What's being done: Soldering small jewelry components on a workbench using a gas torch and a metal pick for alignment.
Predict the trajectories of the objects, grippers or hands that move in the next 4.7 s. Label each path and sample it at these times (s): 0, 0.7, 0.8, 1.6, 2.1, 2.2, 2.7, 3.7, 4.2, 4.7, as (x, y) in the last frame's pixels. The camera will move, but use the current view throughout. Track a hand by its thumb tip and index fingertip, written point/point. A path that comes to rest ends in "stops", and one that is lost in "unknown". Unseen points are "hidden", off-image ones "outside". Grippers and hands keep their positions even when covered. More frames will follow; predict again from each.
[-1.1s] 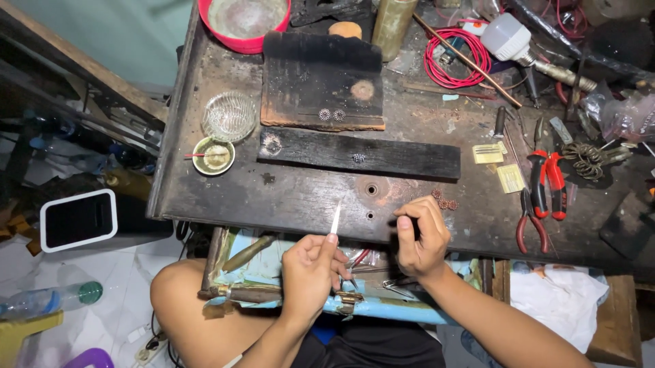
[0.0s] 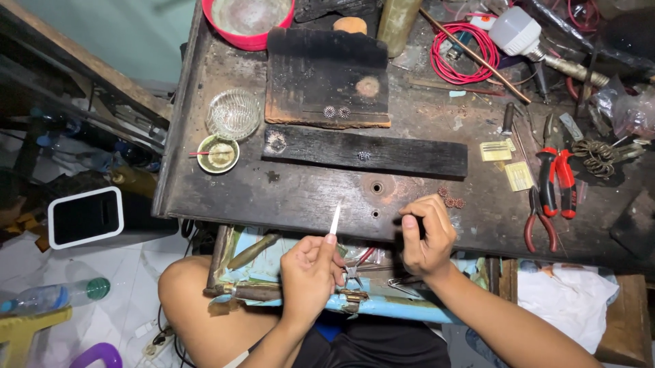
metal tweezers: (334, 227) (294, 215) (295, 197) (304, 204) (303, 220) (303, 219) (305, 219) (314, 161) (324, 159) (329, 160)
left hand: (331, 236)/(338, 252) (315, 214)/(315, 207) (306, 198)/(305, 192) (319, 202)/(318, 200) (316, 221)/(317, 218) (316, 220)/(319, 218) (318, 221)/(320, 216) (335, 160)/(331, 159) (343, 157)/(339, 155) (348, 160)/(345, 155)
right hand: (410, 217)/(401, 216) (407, 216)/(399, 217) (406, 216)/(399, 217) (392, 202)/(386, 202) (392, 204)/(385, 207) (392, 204)/(384, 206) (391, 203)/(384, 205) (377, 204)/(374, 202) (338, 217)/(348, 173) (333, 220)/(347, 172)

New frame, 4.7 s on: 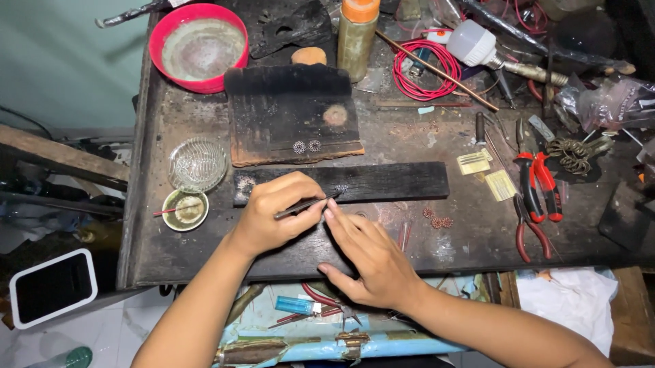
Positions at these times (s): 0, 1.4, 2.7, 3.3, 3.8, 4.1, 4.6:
metal tweezers: (306, 205) (308, 204) (308, 205) (309, 205) (308, 205) (291, 211) (284, 227)
left hand: (326, 203)/(322, 198) (327, 202)/(323, 197) (327, 202)/(324, 197) (327, 201)/(323, 197) (327, 202)/(323, 196) (316, 203)/(312, 200) (295, 254)/(303, 241)
right hand: (321, 266)/(327, 214) (321, 264)/(329, 212) (322, 264)/(329, 212) (322, 264)/(330, 212) (321, 264)/(329, 212) (332, 259)/(331, 228) (367, 268)/(365, 271)

